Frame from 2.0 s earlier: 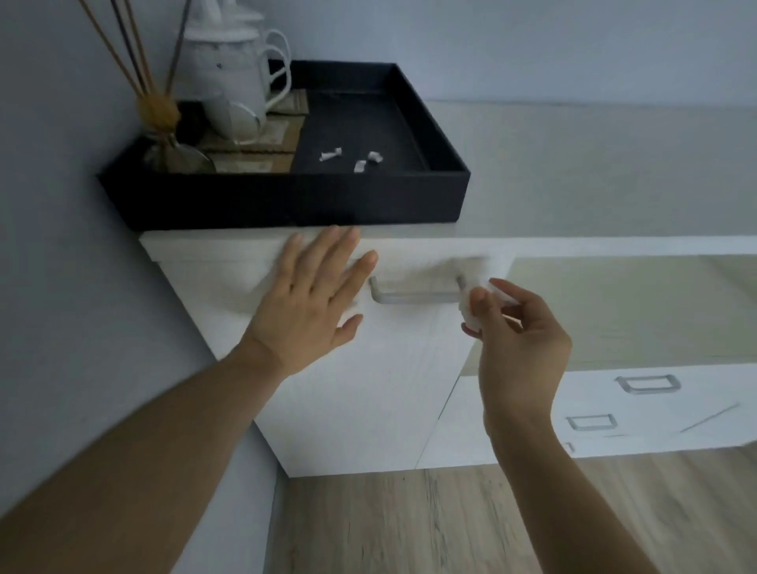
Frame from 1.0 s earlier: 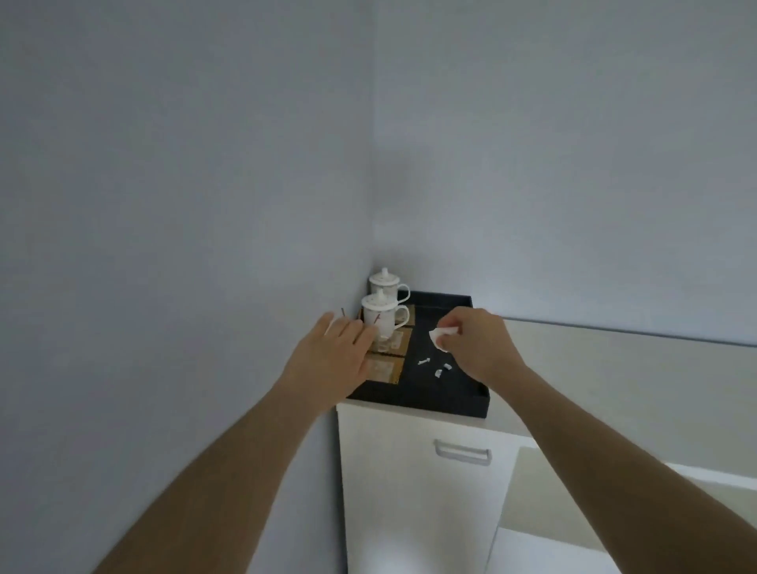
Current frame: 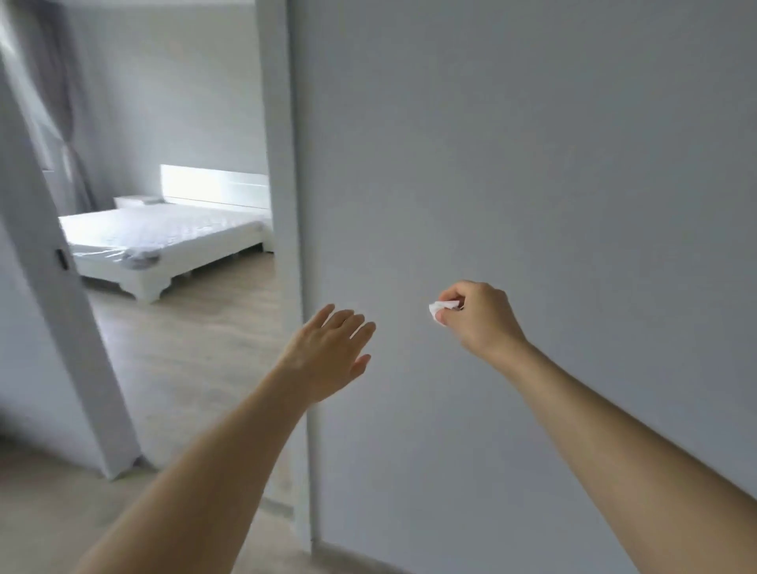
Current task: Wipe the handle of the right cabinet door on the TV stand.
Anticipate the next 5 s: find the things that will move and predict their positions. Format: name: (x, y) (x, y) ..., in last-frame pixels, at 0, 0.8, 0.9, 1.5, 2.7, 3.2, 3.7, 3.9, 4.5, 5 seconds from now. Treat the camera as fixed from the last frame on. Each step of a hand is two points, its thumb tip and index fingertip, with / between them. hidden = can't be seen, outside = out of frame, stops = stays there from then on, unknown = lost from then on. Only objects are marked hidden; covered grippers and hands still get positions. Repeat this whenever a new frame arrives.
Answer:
crumpled white tissue: (441, 310) outside outside outside outside outside outside outside outside outside
left hand: (363, 367)/(366, 331) outside outside outside outside outside outside outside outside outside
right hand: (439, 307)/(441, 308) outside outside outside outside outside outside outside outside outside

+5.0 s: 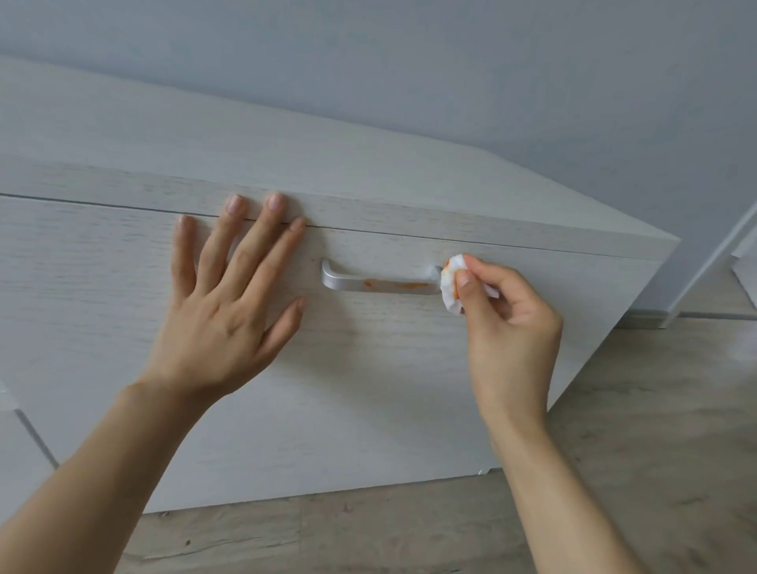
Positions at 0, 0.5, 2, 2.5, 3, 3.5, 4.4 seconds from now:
crumpled white tissue: (458, 283) (453, 300) (451, 298) (430, 307) (445, 295) (404, 300) (408, 298)
left hand: (301, 283)/(288, 206) (312, 286)/(291, 206) (317, 288)/(292, 206) (317, 288)/(293, 206) (318, 287)/(293, 205) (318, 290)/(292, 207) (304, 299)/(295, 221)
right hand: (461, 274)/(456, 262) (453, 296)/(459, 275) (448, 300)/(461, 274) (428, 308)/(438, 283) (450, 295)/(464, 269) (415, 300)/(424, 270) (402, 294)/(419, 267)

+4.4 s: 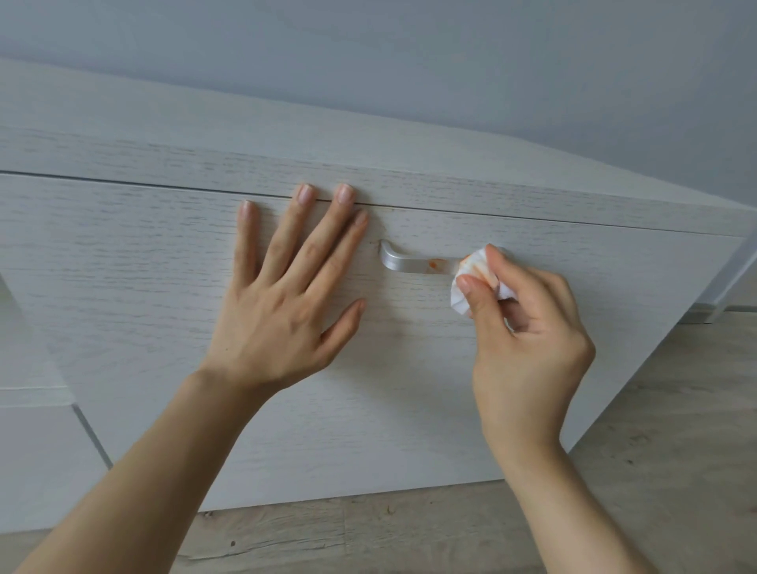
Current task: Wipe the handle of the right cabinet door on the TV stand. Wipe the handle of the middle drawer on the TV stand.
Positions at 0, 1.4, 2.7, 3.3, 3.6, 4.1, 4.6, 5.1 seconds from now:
crumpled white tissue: (477, 278) (461, 274) (469, 300) (547, 273) (475, 252) (385, 154) hidden hidden
left hand: (359, 285)/(352, 200) (345, 280)/(346, 201) (333, 280)/(334, 199) (338, 284)/(334, 201) (321, 288)/(335, 208) (237, 244)/(272, 178) unknown
right hand: (469, 274)/(489, 243) (460, 264)/(462, 242) (472, 289)/(475, 276) (548, 268)/(538, 263) (476, 240)/(479, 223) (376, 141)/(371, 138) unknown

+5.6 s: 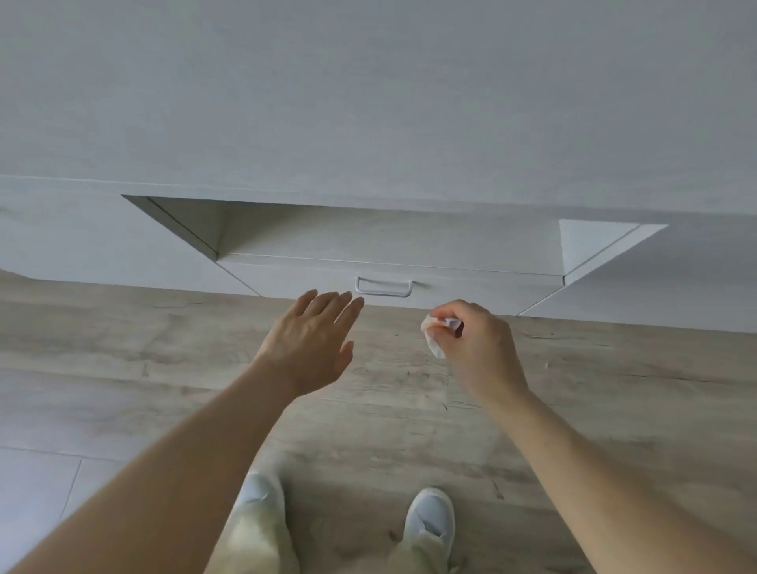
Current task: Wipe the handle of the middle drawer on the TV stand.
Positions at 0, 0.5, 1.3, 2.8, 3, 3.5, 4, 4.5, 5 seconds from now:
crumpled white tissue: (438, 333) (421, 308) (410, 297) (406, 298) (393, 313) (405, 286) (423, 310) (402, 298) (389, 299)
left hand: (355, 336)/(361, 287) (344, 298)/(350, 269) (356, 285)/(353, 265) stops
right hand: (433, 321)/(429, 322) (420, 305)/(417, 300) (413, 296)/(418, 285) (411, 299)/(410, 289) (400, 311)/(396, 303) (407, 288)/(405, 277) (426, 309)/(426, 303) (403, 299)/(405, 289) (387, 299)/(390, 296)

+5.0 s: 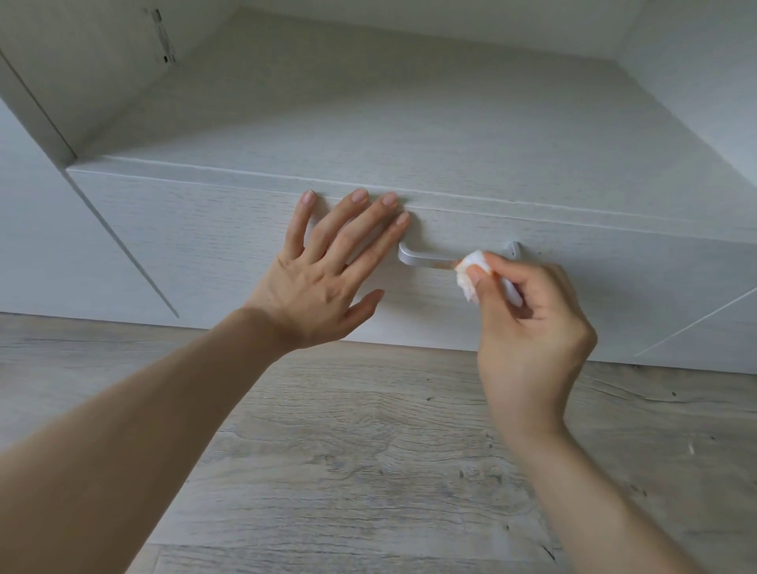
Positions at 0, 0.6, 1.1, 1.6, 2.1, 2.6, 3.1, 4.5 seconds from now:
crumpled white tissue: (478, 273) (445, 273) (414, 276) (453, 260) (455, 281) (496, 269) (537, 238) (556, 263)
left hand: (382, 276)/(396, 203) (371, 274)/(385, 201) (367, 273)/(378, 198) (366, 274)/(378, 199) (365, 274)/(377, 198) (364, 273)/(378, 198) (368, 272)/(379, 199) (359, 273)/(375, 198)
right hand: (475, 271)/(479, 266) (449, 270)/(451, 260) (422, 274)/(420, 261) (454, 257)/(457, 246) (449, 276)/(464, 264) (483, 260)/(510, 259) (524, 231)/(560, 225) (539, 253)/(567, 249)

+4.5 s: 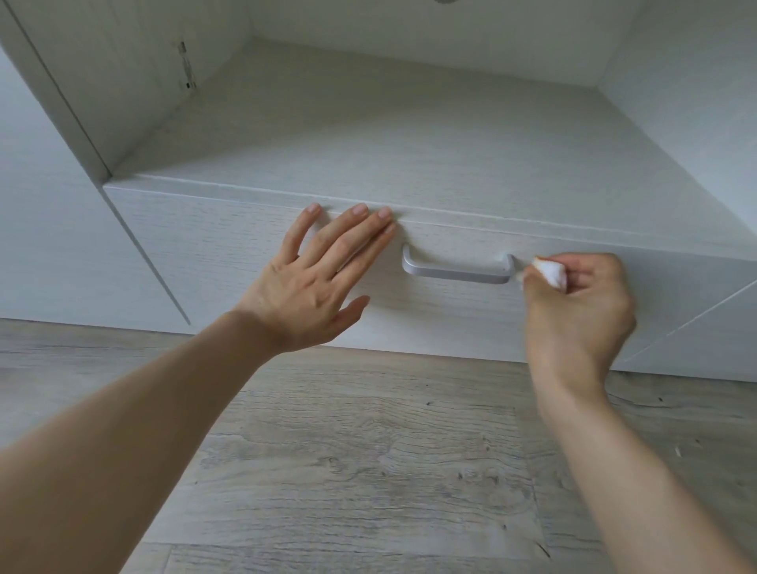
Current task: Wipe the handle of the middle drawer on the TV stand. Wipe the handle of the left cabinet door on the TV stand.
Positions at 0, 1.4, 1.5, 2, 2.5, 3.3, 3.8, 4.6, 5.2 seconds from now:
crumpled white tissue: (546, 273) hidden hidden hidden hidden outside outside outside outside

